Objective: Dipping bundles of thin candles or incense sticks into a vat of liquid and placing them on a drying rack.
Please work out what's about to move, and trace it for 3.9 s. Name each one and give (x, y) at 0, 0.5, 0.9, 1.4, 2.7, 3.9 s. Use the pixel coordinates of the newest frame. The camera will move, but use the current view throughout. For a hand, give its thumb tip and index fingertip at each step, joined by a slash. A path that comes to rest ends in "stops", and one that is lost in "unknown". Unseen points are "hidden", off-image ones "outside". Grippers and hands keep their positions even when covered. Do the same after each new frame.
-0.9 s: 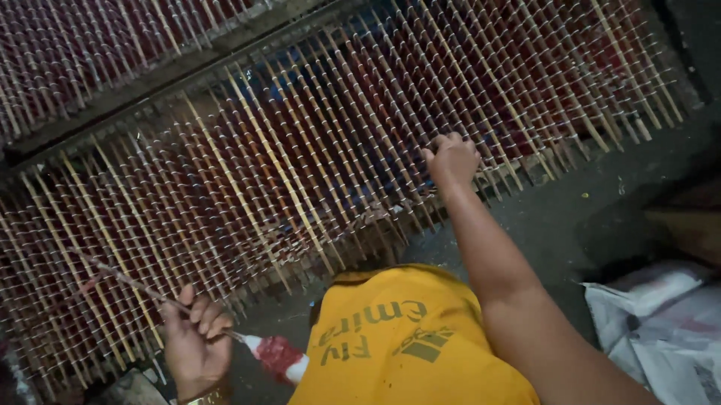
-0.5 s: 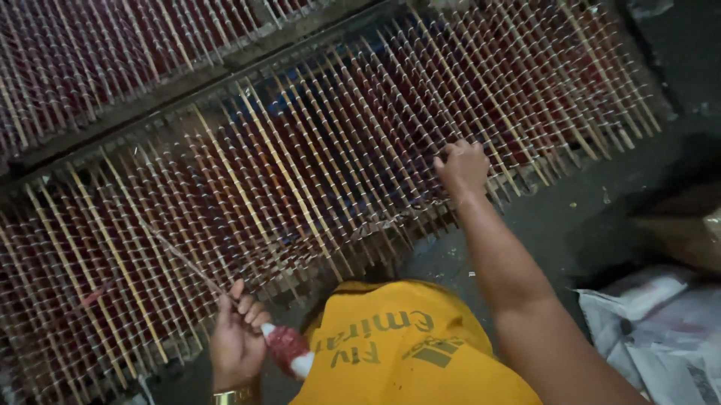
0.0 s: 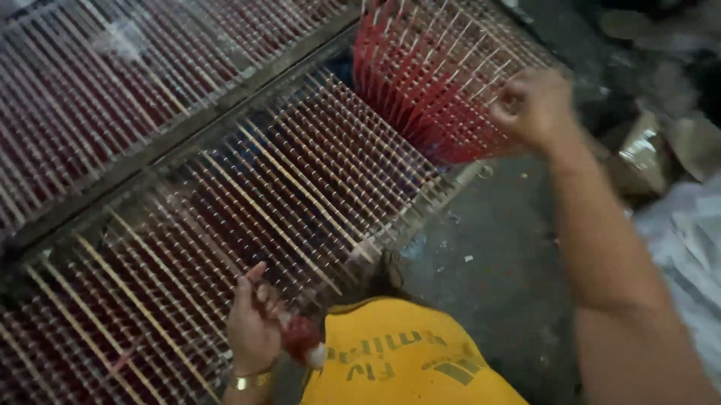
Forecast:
stick with red and white wrapped handle: (248, 283) (361, 224) outside outside outside outside
bunch of three wooden rods with hanging red candles: (456, 84) (626, 236) outside outside outside outside
left hand: (247, 281)/(265, 268) (368, 262)/(385, 250) outside/(575, 397) outside outside outside
right hand: (495, 106)/(504, 105) (691, 324)/(701, 322) outside outside outside outside

